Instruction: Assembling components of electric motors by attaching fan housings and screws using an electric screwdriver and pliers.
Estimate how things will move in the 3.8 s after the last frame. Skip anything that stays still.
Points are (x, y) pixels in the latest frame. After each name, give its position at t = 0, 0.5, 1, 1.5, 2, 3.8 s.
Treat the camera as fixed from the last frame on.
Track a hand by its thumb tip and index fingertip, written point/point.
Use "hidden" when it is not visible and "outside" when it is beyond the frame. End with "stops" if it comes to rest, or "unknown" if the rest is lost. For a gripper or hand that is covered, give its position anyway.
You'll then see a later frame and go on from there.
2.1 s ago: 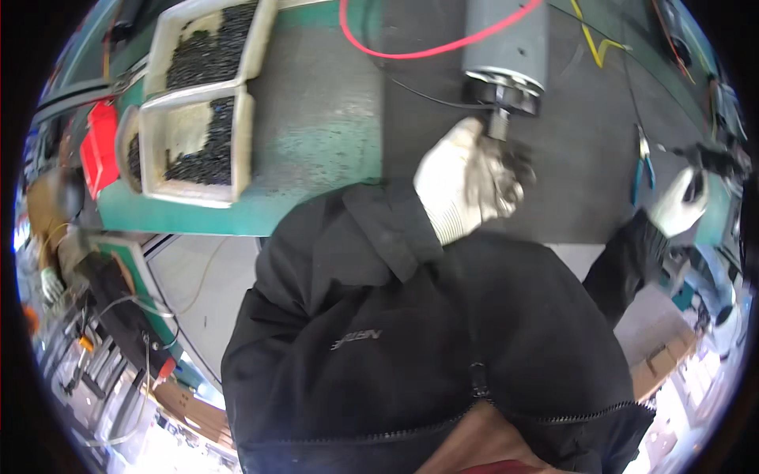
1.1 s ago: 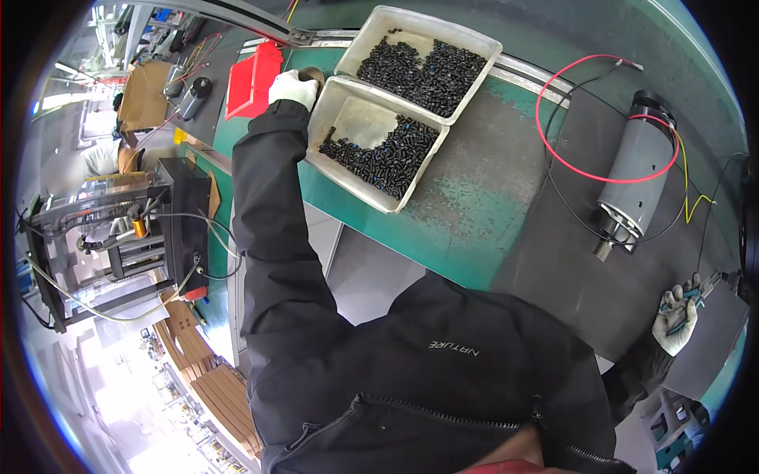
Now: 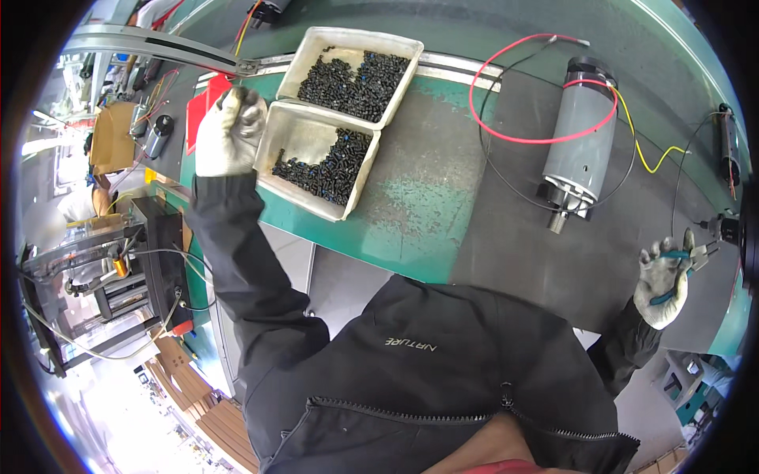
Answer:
blue-handled snap ring pliers: (690, 260) (660, 242) (630, 246) (613, 242) (620, 241) (693, 113)
gray electric motor with fan: (580, 140) (580, 140) (580, 140) (580, 140) (580, 140) (574, 125)
left hand: (233, 94)/(240, 90) (527, 179)/(543, 169) (567, 218)/(568, 179) (585, 216)/(594, 162) (582, 208)/(588, 160) (570, 48)/(553, 43)
right hand: (684, 275)/(684, 229) (626, 244)/(638, 166) (636, 246)/(634, 180) (636, 246)/(618, 185) (638, 249)/(624, 186) (673, 122)/(672, 109)

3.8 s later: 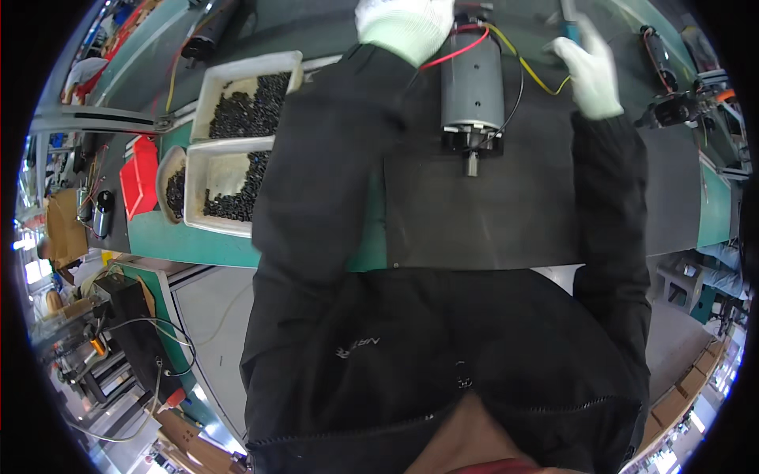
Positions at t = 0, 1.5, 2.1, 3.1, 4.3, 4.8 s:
blue-handled snap ring pliers: (569, 18) (624, 215) (634, 166) stops
gray electric motor with fan: (472, 85) (528, 181) (518, 214) hidden hidden (594, 40)
gray electric motor with fan: (211, 27) (211, 27) (211, 27) (211, 27) outside (469, 81)
left hand: (438, 15)/(423, 16) (551, 255)/(561, 164) (547, 218)/(574, 91) (493, 212)/(491, 200) (450, 124)/(414, 98) (292, 126)/(284, 119)
right hand: (558, 38)/(554, 29) (660, 254)/(645, 189) (612, 180)/(628, 162) outside outside/(454, 1) (509, 168)/(522, 174)

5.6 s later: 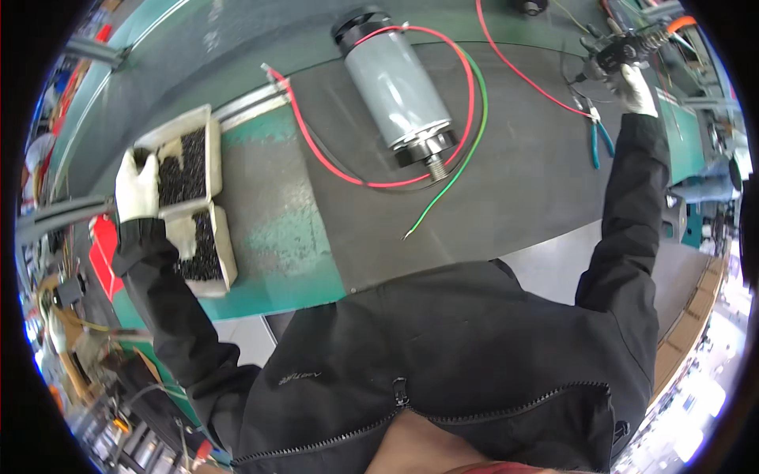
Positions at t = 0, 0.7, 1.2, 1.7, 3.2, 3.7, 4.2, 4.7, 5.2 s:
black electric screwdriver: (619, 55) (591, 138) (559, 166) (525, 209) (477, 169) (552, 147) (544, 150) (503, 174) (465, 216)
small black screw: hidden hidden (400, 172) (450, 222) hidden hidden hidden hidden hidden
left hand: (149, 155)/(147, 152) (159, 169)/(157, 164) (368, 181)/(403, 149) (440, 196)/(457, 222) (441, 179)/(434, 175) (189, 233)/(185, 234) (182, 226)/(176, 229) (233, 243)/(236, 218) (417, 209)/(442, 186)
right hand: (619, 62)/(609, 40) (667, 149)/(641, 73) (664, 173)/(637, 95) (638, 158)/(632, 98) (641, 123)/(632, 76) (625, 119)/(604, 101) (616, 114)/(597, 92) (631, 126)/(605, 93) (656, 209)/(616, 124)

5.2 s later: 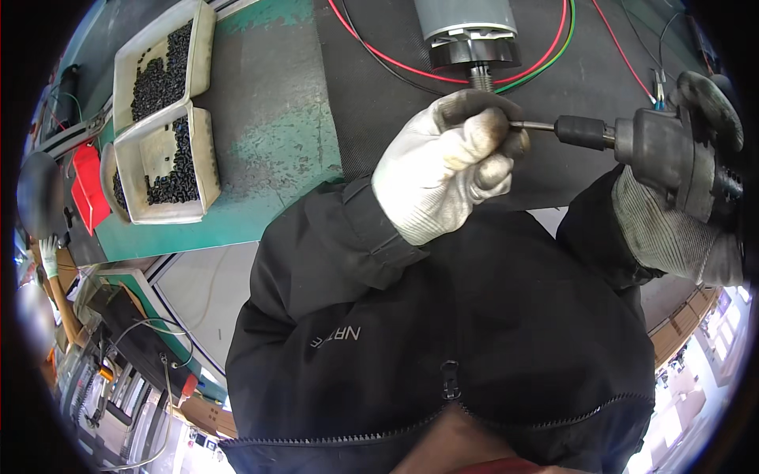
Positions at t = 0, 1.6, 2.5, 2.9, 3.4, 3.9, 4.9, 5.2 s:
blue-handled snap ring pliers: (659, 92) (659, 92) (665, 84) (696, 64) (659, 38) (655, 41) (606, 68) (604, 79)
gray electric motor with fan: (467, 21) (447, 10) outside stops
small black retaining ring: hidden hidden hidden hidden hidden hidden (529, 33) (504, 45)
left hand: (484, 122)/(515, 104) (458, 115)/(443, 93) (125, 150)/(118, 155) (128, 144)/(124, 146) (123, 150)/(116, 150) (124, 143)/(119, 153) (464, 16)/(492, 6) (454, 19)/(461, 7)

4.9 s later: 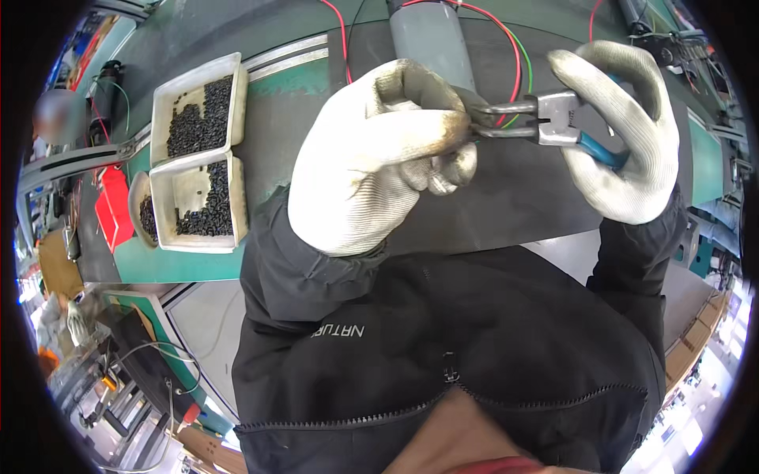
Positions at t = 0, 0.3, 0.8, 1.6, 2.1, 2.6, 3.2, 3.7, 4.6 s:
blue-handled snap ring pliers: (557, 120) (545, 155) (535, 137) (538, 35) (698, 218) (677, 184) (624, 145) (581, 126) (577, 144)
gray electric motor with fan: (433, 45) (433, 45) (433, 45) (446, 66) (515, 144) (522, 153) (509, 188) (489, 228) outside
small black retaining ring: (471, 122) (458, 130) (458, 98) (504, 126) (530, 145) (542, 144) (538, 192) (509, 234) hidden
left hand: (430, 121)/(451, 104) (426, 120)/(433, 106) (428, 93)/(437, 88) outside (539, 246)/(536, 42) (542, 267)/(561, 147) (543, 296)/(561, 162) (477, 219)/(490, 172) (482, 190)/(477, 164)
right hand: (582, 144)/(563, 62) (593, 151)/(560, 69) (565, 125)/(524, 53) (529, 44)/(510, 24) (686, 189)/(645, 92) (671, 187)/(625, 101) (626, 132)/(586, 76) (581, 142)/(588, 115) outside

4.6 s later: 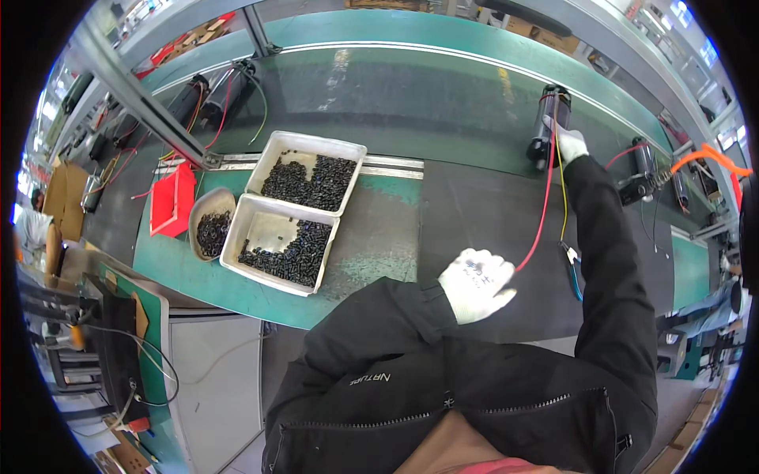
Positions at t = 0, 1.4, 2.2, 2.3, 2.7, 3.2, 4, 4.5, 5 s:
black electric screwdriver: (638, 188) (638, 188) (638, 188) (638, 188) (638, 188) (638, 188) (638, 188) (645, 197) (570, 272)
gray electric motor with fan: (549, 122) (572, 133) (572, 133) (572, 133) (572, 133) (572, 133) (572, 133) (572, 133) hidden
gray electric motor with fan: (225, 95) (245, 82) (455, 126) (479, 136) (468, 142) (466, 186) (472, 208) stops
left hand: (506, 297)/(505, 278) (523, 293)/(518, 290) (500, 288)/(489, 285) (485, 238)/(468, 227) (483, 194)/(457, 170) (480, 352)/(472, 331) (282, 143)/(272, 138) (284, 155)/(275, 145) (461, 274)/(486, 266)
right hand: (551, 120)/(551, 138) (237, 101)/(249, 105) (497, 107)/(519, 133) (523, 118)/(533, 148) (525, 95)/(533, 122) (498, 234)/(500, 251) (647, 223)/(665, 217) (644, 189)/(640, 171) (632, 265)/(627, 220)

